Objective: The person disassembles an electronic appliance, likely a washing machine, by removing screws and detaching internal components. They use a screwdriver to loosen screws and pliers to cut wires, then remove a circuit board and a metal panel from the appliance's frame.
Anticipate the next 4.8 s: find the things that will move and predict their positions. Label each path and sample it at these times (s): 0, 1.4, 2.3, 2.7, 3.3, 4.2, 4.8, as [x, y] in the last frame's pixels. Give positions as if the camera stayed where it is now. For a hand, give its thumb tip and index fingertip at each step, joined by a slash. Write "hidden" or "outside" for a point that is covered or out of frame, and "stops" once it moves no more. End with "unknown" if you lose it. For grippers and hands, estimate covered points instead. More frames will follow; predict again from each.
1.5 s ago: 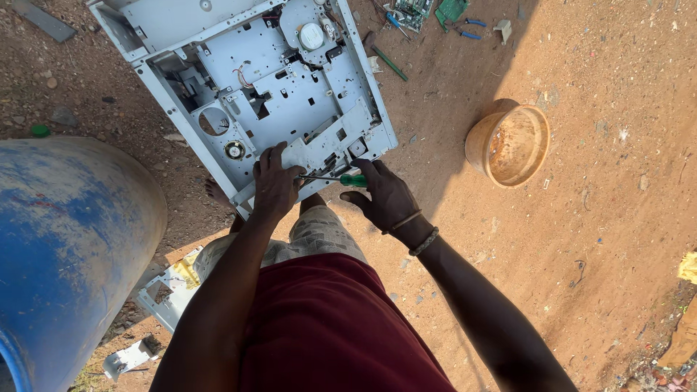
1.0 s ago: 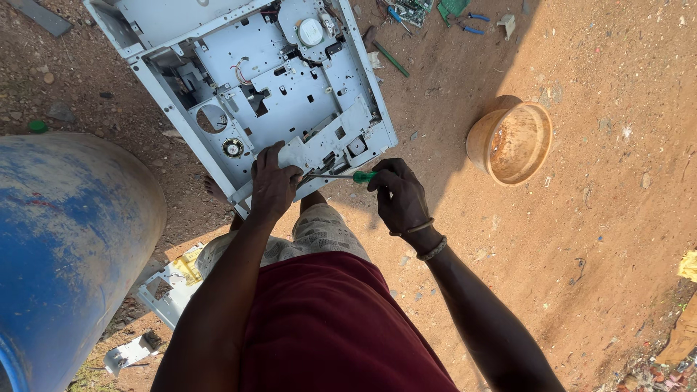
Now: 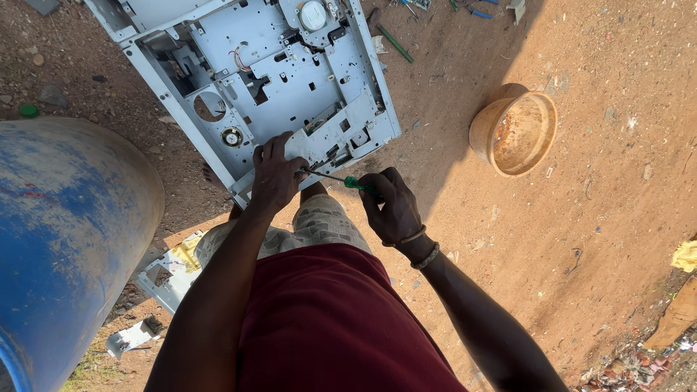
green-handled screwdriver: [347, 181] [342, 174] [341, 166] [376, 184] [378, 186] [382, 183] [355, 175]
left hand: [304, 178]/[305, 169] [302, 181]/[301, 167] [301, 176]/[301, 165] [307, 173]/[301, 164] [308, 173]/[302, 166] [308, 170]/[298, 164] [310, 169]/[302, 146]
right hand: [361, 190]/[362, 182] [345, 179]/[357, 173] [359, 175]/[354, 166] [390, 192]/[392, 186] [393, 196]/[394, 190] [395, 194]/[399, 187] [368, 186]/[373, 175]

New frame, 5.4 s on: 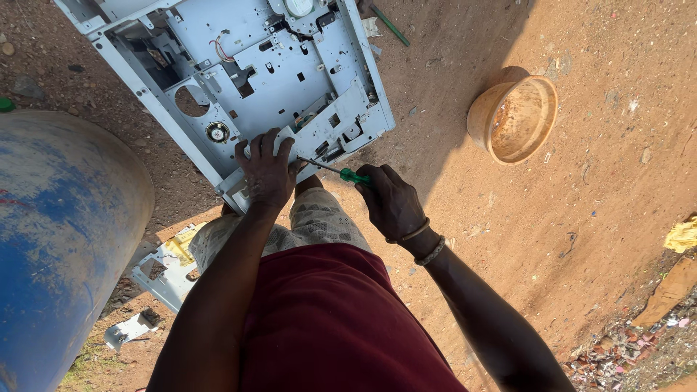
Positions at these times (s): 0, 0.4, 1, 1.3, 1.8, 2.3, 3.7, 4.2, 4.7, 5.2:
green-handled screwdriver: [343, 173] [341, 173] [332, 152] [333, 164] [339, 160] [340, 161] [336, 150] [336, 146] [365, 155] [366, 183]
left hand: [298, 166]/[288, 140] [307, 175]/[285, 129] [303, 173]/[292, 135] [296, 172]/[294, 135] [292, 171]/[295, 137] [289, 169]/[295, 141] [300, 166]/[298, 153] [300, 166]/[299, 150] [296, 155]/[292, 151] [307, 157]/[296, 147]
right hand: [357, 186]/[360, 172] [344, 176]/[356, 189] [339, 150]/[353, 137] [344, 174]/[345, 162] [344, 166]/[349, 156] [342, 167]/[352, 158] [314, 152]/[321, 143] [317, 155]/[323, 134] [354, 158]/[357, 151] [362, 188]/[357, 182]

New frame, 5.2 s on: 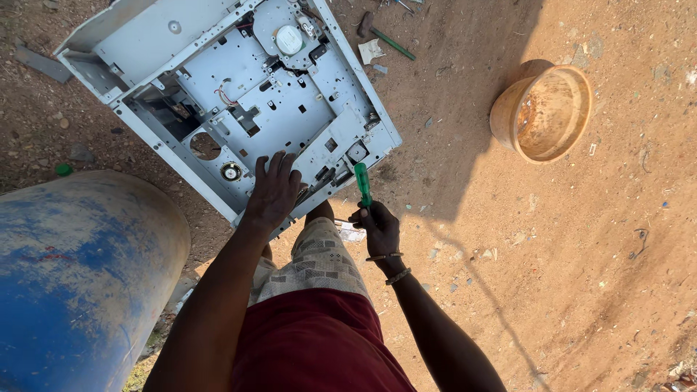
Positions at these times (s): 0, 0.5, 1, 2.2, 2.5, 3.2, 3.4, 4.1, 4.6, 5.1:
green-handled screwdriver: [367, 203] [374, 202] [373, 206] [313, 197] [315, 199] [319, 198] stops
long grey metal panel with circuit board: [322, 152] [322, 152] [320, 153] [333, 167] stops
left hand: [305, 184]/[294, 176] [301, 189]/[297, 179] [303, 187]/[294, 179] [303, 197]/[294, 192] [304, 197]/[298, 192] [304, 193]/[300, 187] stops
right hand: [363, 208]/[359, 203] [372, 211]/[367, 205] [371, 212]/[366, 208] [311, 205]/[317, 198] [311, 202]/[317, 201] stops

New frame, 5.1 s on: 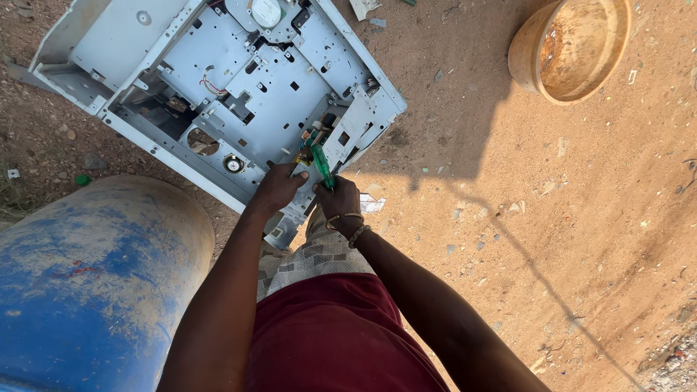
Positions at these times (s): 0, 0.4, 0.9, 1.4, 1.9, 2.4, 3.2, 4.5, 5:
green-handled screwdriver: [329, 183] [331, 184] [329, 184] [329, 181] [345, 179] [532, 166] [369, 223] [347, 209] [358, 215]
long grey metal panel with circuit board: [335, 148] [337, 149] [337, 148] [338, 146] [343, 144] [330, 150] [339, 134] [333, 132] [339, 147]
left hand: [307, 174]/[305, 172] [308, 174]/[305, 175] [309, 172]/[305, 174] [309, 171]/[303, 172] [309, 171]/[303, 169] [299, 207]/[286, 193] [317, 194]/[287, 175] [314, 192]/[285, 160] [309, 203]/[290, 166]
right hand: [316, 185]/[322, 189] [315, 183]/[324, 191] [316, 184]/[323, 187] [317, 183]/[327, 186] [329, 184]/[337, 186] [531, 152]/[522, 159] [367, 232]/[375, 217] [358, 230]/[351, 212] [359, 220]/[367, 199]

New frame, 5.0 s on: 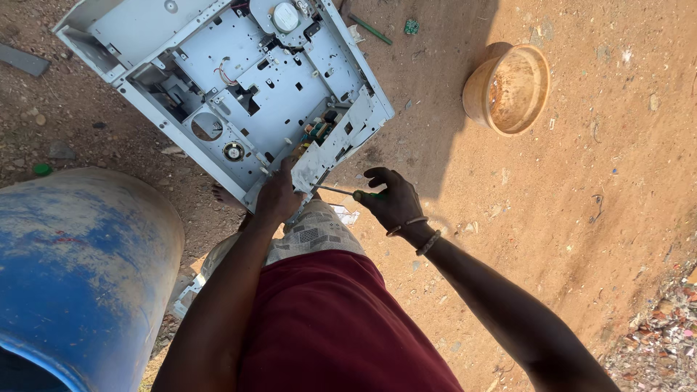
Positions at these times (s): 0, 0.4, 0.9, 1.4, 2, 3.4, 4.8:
green-handled screwdriver: [357, 194] [354, 186] [355, 189] [350, 181] [363, 179] [360, 187] [364, 203]
long grey metal panel with circuit board: [334, 142] [329, 135] [331, 134] [326, 129] [338, 127] stops
left hand: [305, 193]/[288, 157] [297, 187]/[285, 158] [290, 185]/[280, 156] [283, 185]/[269, 161] [301, 184]/[286, 133] [308, 174]/[315, 166] [311, 166]/[310, 160]
right hand: [360, 197]/[365, 180] [359, 193]/[367, 184] [359, 196]/[365, 184] [350, 186]/[358, 180] [372, 185]/[374, 175] [370, 191]/[374, 190] [376, 207]/[380, 208]

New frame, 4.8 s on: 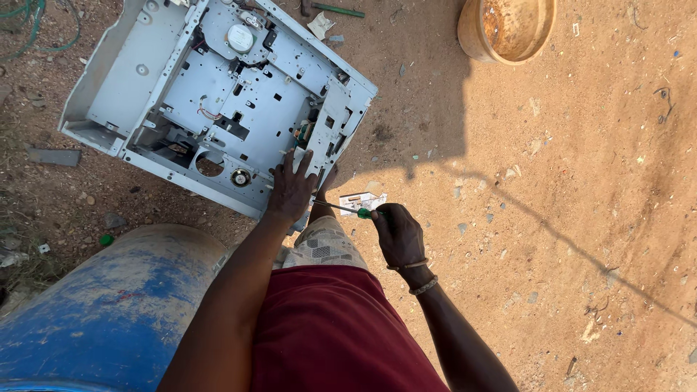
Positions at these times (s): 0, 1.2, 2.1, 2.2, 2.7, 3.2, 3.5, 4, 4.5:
green-handled screwdriver: [360, 212] [355, 196] [351, 196] [352, 194] [357, 189] [357, 188] [352, 188] [357, 175] [351, 178]
left hand: [309, 185]/[308, 180] [300, 198]/[316, 190] [302, 199]/[318, 191] [302, 197]/[318, 191] [303, 197]/[315, 185] [303, 197]/[314, 184] [307, 188]/[297, 148] [307, 198]/[303, 180] [307, 198]/[304, 181]
right hand: [373, 214]/[379, 212] [366, 195]/[373, 197] [360, 200]/[366, 195] [360, 200]/[366, 193] [362, 191]/[370, 188] [364, 189]/[372, 188] [360, 194]/[369, 182] [346, 179]/[353, 168] [336, 178]/[347, 168]

